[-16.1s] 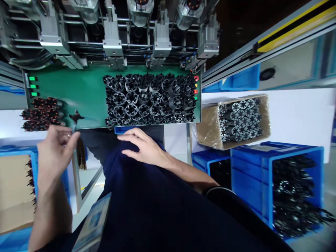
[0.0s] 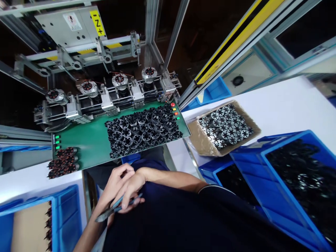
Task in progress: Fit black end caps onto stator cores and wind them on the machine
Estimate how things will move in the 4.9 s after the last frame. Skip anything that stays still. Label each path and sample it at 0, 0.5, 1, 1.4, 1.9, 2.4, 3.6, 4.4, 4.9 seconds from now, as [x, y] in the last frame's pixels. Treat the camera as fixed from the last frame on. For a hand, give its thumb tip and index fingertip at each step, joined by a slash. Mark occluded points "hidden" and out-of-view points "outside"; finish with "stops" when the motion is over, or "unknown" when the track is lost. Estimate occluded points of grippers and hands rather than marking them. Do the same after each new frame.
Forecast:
blue-handled cutting pliers: [114, 209] [111, 208] [116, 203] [116, 205] [139, 127] [138, 129] stops
copper-wound stator: [54, 94] [54, 94] [54, 94] [54, 94] [54, 94] [54, 94] [75, 139] hidden hidden
copper-wound stator: [87, 86] [87, 86] [87, 86] [87, 86] [87, 86] [87, 86] [93, 134] hidden hidden
left hand: [135, 169]/[131, 177] [134, 170]/[129, 176] [134, 171]/[129, 179] [136, 169]/[131, 177] [110, 166]/[110, 169] [74, 159]/[74, 159] [81, 141]/[78, 140] [117, 92]/[112, 80] [126, 84]/[120, 80]
right hand: [130, 216]/[126, 207] [118, 211]/[123, 205] [121, 207]/[123, 205] [125, 209]/[125, 209] [141, 139]/[134, 121] [133, 133]/[131, 124] [93, 140]/[92, 134] [148, 80]/[150, 74] [143, 86]/[145, 83]

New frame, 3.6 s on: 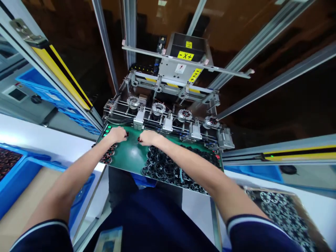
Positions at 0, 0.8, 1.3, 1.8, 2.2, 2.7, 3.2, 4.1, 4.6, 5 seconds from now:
copper-wound stator: [140, 139] hidden hidden hidden [131, 137] stops
copper-wound stator: [185, 113] [186, 112] [182, 112] [149, 132] [122, 148] [126, 144] stops
copper-wound stator: [212, 121] [213, 118] [207, 119] [176, 133] [147, 146] [134, 145] stops
stator core with black end caps: hidden hidden hidden hidden hidden hidden [222, 184] [192, 131] [171, 122] [180, 140]
stator core with black end caps: hidden hidden hidden hidden hidden hidden [204, 173] [146, 111] [140, 114] [153, 130]
left hand: [126, 139]/[124, 136] [184, 120]/[183, 109] [190, 117]/[186, 111] [155, 143]/[144, 142] [128, 152]/[123, 150] [141, 157]/[138, 152] [207, 180]/[208, 174] [149, 118]/[143, 108] [146, 119]/[140, 111] [155, 129]/[149, 123]
right hand: [139, 145]/[139, 139] [214, 124]/[217, 120] [202, 125]/[204, 123] unknown

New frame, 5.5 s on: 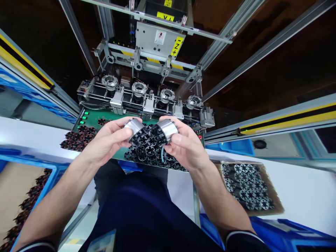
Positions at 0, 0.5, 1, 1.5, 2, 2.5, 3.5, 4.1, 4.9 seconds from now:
stator core with black end caps: [167, 130] [160, 125] [150, 107] [150, 101] [147, 95] [143, 77] [140, 88] [136, 92] [136, 92]
stator core with black end caps: [135, 130] [136, 126] [129, 112] [119, 95] [111, 97] [116, 161] [93, 144] [103, 133] [114, 79]
left hand: [136, 129]/[141, 123] [140, 129]/[143, 119] [132, 114]/[131, 105] [123, 100]/[122, 92] [117, 102]/[113, 91] [114, 158]/[115, 157] [81, 142]/[100, 146] [100, 140]/[106, 139] [121, 146]/[120, 151]
right hand: [166, 136]/[158, 120] [158, 132]/[155, 119] [148, 110]/[149, 104] [146, 106]/[150, 99] [144, 101]/[151, 96] [139, 85]/[142, 75] [138, 96]/[140, 86] [98, 139]/[95, 128] [113, 84]/[111, 78]

